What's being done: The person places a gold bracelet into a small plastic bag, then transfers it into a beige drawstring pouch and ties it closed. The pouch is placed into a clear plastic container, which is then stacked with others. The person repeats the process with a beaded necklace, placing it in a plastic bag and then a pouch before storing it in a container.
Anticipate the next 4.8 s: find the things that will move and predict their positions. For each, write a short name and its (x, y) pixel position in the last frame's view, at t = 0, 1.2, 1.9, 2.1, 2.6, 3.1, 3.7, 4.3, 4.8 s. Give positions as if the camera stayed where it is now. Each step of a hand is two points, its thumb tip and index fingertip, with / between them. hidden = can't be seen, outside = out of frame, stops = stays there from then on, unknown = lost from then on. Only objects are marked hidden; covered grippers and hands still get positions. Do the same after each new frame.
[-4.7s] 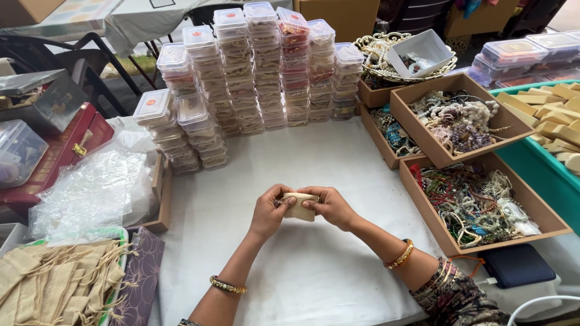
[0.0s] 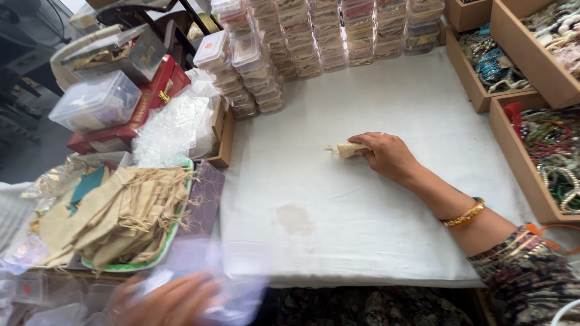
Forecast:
beige drawstring pouch: (349, 149) (346, 141) (326, 142) (328, 141) (326, 140) (326, 140) (323, 138) (321, 134) (327, 139)
clear plastic container with hinged lid: (213, 281) (331, 151) (323, 146) (324, 146) (324, 143) stops
left hand: (237, 284)/(240, 269) (321, 141)/(325, 128) (318, 150)/(317, 135) (318, 150)/(320, 141) (323, 152)/(319, 149) (321, 152)/(326, 141) (315, 147)/(316, 146) (311, 147)/(317, 145) (318, 154)/(327, 133)
right hand: (359, 152)/(350, 140) (357, 141)/(345, 132) (337, 140)/(330, 133) (338, 142)/(333, 134) (342, 138)/(332, 135) (342, 135)/(336, 130) (345, 142)/(333, 137) (335, 148)/(335, 143) (337, 134)/(342, 127)

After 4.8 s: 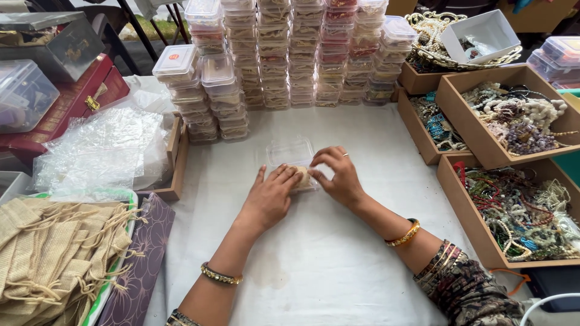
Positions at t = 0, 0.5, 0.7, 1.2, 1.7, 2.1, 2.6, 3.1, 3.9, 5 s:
beige drawstring pouch: (299, 178) (298, 183) (293, 192) (286, 208) (285, 210) (287, 210) (286, 212) (286, 211) (291, 206) hidden
clear plastic container with hinged lid: (295, 177) (295, 177) (294, 186) (286, 206) (284, 207) (286, 207) (285, 210) (286, 209) (290, 204) (217, 70)
left hand: (286, 193)/(298, 171) (280, 183)/(291, 170) (263, 162)/(265, 150) (274, 170)/(281, 173) (277, 199)/(283, 185) (274, 213)/(282, 186) (272, 218)/(280, 187) (273, 228)/(276, 193) (274, 222)/(283, 188) (256, 79)/(212, 68)
right hand: (308, 173)/(313, 166) (331, 150)/(333, 135) (341, 147)/(324, 142) (292, 220)/(305, 201) (287, 230)/(290, 194) (293, 234)/(286, 194) (301, 236)/(290, 203) (308, 233)/(293, 213) (311, 213)/(296, 181) (319, 192)/(316, 180)

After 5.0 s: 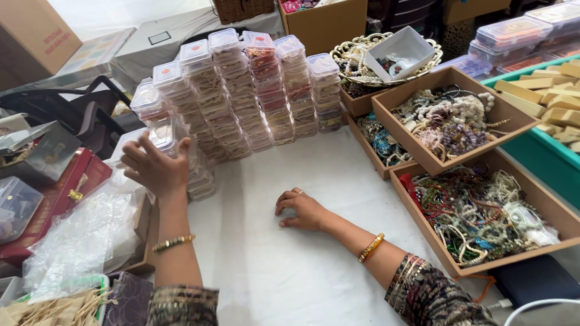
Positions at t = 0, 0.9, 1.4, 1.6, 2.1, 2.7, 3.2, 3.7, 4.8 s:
clear plastic container with hinged lid: (161, 139) (149, 143) stops
pale multi-strand beaded necklace: (496, 189) (496, 189) (496, 189) (506, 187) (522, 168) (300, 196) (274, 234) (271, 230) (289, 187)
left hand: (195, 139)/(151, 141) (284, 235)/(274, 207) (287, 235)/(279, 207) (287, 235)/(278, 207) (287, 235)/(278, 208) (262, 216)/(294, 205) (279, 227)/(279, 197) (285, 237)/(283, 200) (228, 202)/(232, 200)
right hand: (281, 227)/(278, 216) (311, 251)/(305, 233) (513, 187)/(523, 176) (506, 179)/(521, 166) (539, 156)/(544, 143) (325, 182)/(322, 169) (290, 214)/(286, 202) (287, 218)/(284, 210) (364, 154)/(362, 157)

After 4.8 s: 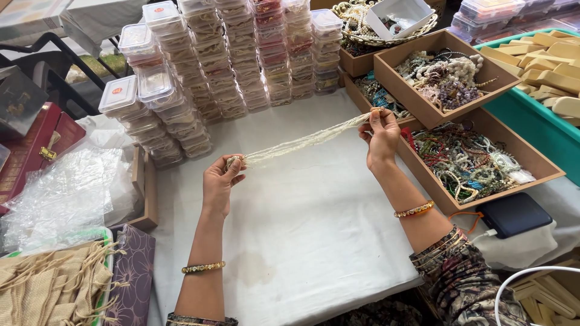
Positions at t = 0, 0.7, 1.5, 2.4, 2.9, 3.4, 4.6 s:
pale multi-strand beaded necklace: (306, 140) (281, 179) (289, 185) (290, 189) (286, 191) (289, 193) (284, 193)
left hand: (239, 159)/(243, 159) (278, 174)/(281, 169) (288, 180)/(290, 178) (288, 178)/(287, 179) (283, 179)/(282, 177) (295, 185)/(287, 185) (277, 175)/(278, 176)
right hand: (374, 110)/(371, 113) (292, 177)/(289, 172) (293, 175)/(294, 175) (292, 176)/(294, 174) (290, 182)/(290, 179) (292, 181)/(292, 180) (291, 186)/(292, 186)

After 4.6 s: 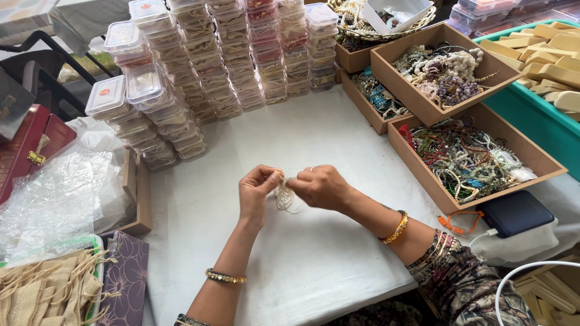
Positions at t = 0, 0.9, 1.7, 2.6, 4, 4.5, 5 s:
pale multi-strand beaded necklace: (285, 193) (270, 152) (308, 161) (257, 160) (286, 177) (294, 173) (270, 183)
left hand: (276, 173)/(278, 175) (168, 168)/(172, 166) (277, 188)/(271, 178) (220, 156)/(228, 156) (282, 169)/(288, 174) (302, 180)/(296, 185) (256, 161)/(267, 169)
right hand: (291, 184)/(293, 185) (353, 115)/(348, 118) (343, 120)/(343, 117) (309, 156)/(309, 153) (300, 164)/(299, 158) (310, 153)/(311, 148) (286, 188)/(284, 181)

